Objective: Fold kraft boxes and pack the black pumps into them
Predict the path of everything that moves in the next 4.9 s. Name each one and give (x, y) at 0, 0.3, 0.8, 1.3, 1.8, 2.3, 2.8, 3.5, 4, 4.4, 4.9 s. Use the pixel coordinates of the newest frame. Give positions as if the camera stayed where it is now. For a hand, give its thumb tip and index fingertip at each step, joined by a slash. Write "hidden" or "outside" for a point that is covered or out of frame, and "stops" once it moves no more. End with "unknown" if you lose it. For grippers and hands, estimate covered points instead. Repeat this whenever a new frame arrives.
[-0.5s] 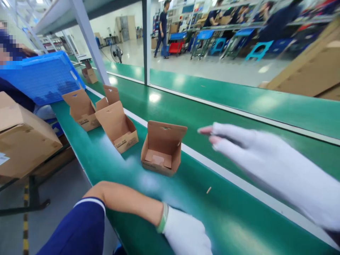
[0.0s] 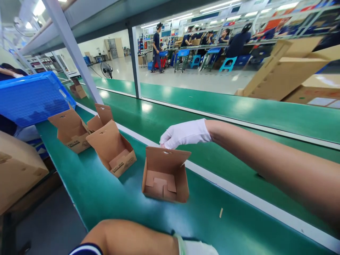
kraft cardboard box: (166, 177) (166, 182) (160, 184) (160, 184) (160, 184) (160, 184) (160, 184) (161, 172) (172, 186) (180, 188) (178, 197)
black pump with cable: hidden hidden outside outside outside hidden hidden (183, 225) (154, 186) (178, 214) (176, 214)
right hand: (164, 152)/(164, 155) (168, 154)/(167, 157) (264, 168)/(280, 170) (288, 176)/(300, 173) outside unknown

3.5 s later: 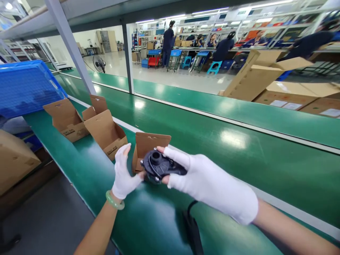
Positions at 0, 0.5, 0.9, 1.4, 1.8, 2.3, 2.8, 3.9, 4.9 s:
kraft cardboard box: (149, 149) (156, 160) (162, 159) (162, 166) (163, 170) (164, 170) (162, 161) (148, 110) (148, 110)
black pump with cable: (159, 166) (143, 158) (161, 180) (159, 178) (161, 181) (162, 182) hidden (224, 117) (224, 117)
left hand: (145, 173)/(133, 149) (137, 163)/(137, 147) (142, 166)/(142, 151) (142, 170)/(142, 155) (141, 170)/(141, 156) (144, 172)/(144, 157) (143, 172)/(143, 157) (166, 140)/(158, 136) (183, 170)/(177, 175)
right hand: (161, 177)/(152, 152) (147, 165)/(149, 162) (148, 176)/(148, 175) (195, 185)/(190, 179) outside (182, 174)/(179, 163) unknown

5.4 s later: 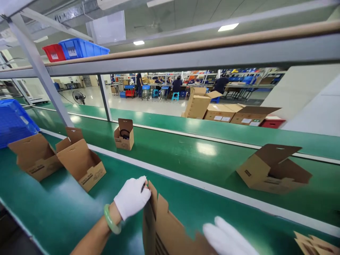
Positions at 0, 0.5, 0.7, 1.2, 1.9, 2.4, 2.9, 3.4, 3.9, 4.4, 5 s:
kraft cardboard box: (167, 228) (171, 236) (173, 243) (175, 248) outside outside outside outside (151, 214) (148, 203) (117, 168)
black pump with cable: (253, 188) (253, 188) (253, 188) (253, 188) (253, 188) (253, 188) (253, 188) (253, 188) (253, 188) (253, 188) (234, 169)
left hand: (144, 186)/(145, 190) (152, 190)/(152, 192) (151, 189)/(151, 193) (152, 191)/(154, 193) outside/(152, 204) outside outside outside (126, 174)/(136, 173) (138, 187)/(145, 186) unknown

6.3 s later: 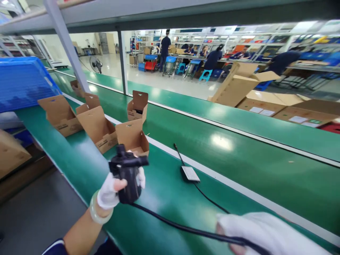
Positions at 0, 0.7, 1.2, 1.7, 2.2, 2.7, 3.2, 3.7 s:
kraft cardboard box: (133, 140) (133, 140) (136, 147) (140, 145) (137, 152) (138, 152) (138, 148) (139, 152)
black pump with cable: (127, 176) (143, 188) (127, 137) (131, 155) (138, 163) (134, 160) (131, 160) (137, 158)

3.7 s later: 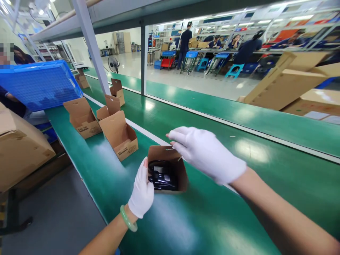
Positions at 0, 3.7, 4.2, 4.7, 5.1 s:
kraft cardboard box: (166, 170) (196, 135) stops

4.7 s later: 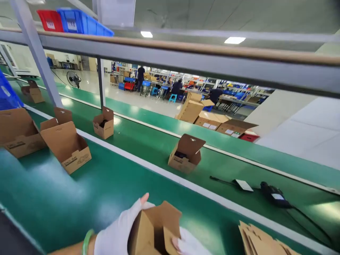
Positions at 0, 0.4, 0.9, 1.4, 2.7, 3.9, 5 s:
kraft cardboard box: (155, 231) outside (134, 210) (136, 205) (129, 181) (115, 163) (115, 163)
black pump with cable: (275, 196) (275, 196) (275, 196) (275, 196) hidden (183, 160) (127, 213)
left hand: outside/(160, 205) outside/(150, 208) (124, 163)/(130, 164) (134, 198)/(141, 192) (113, 200)/(118, 164) (96, 190)/(106, 190) (122, 234)/(130, 197)
right hand: (181, 253)/(153, 229) outside/(141, 238) (153, 238)/(144, 211) (154, 192)/(144, 186) (121, 157)/(125, 165) (177, 153)/(177, 157) (146, 201)/(135, 214)

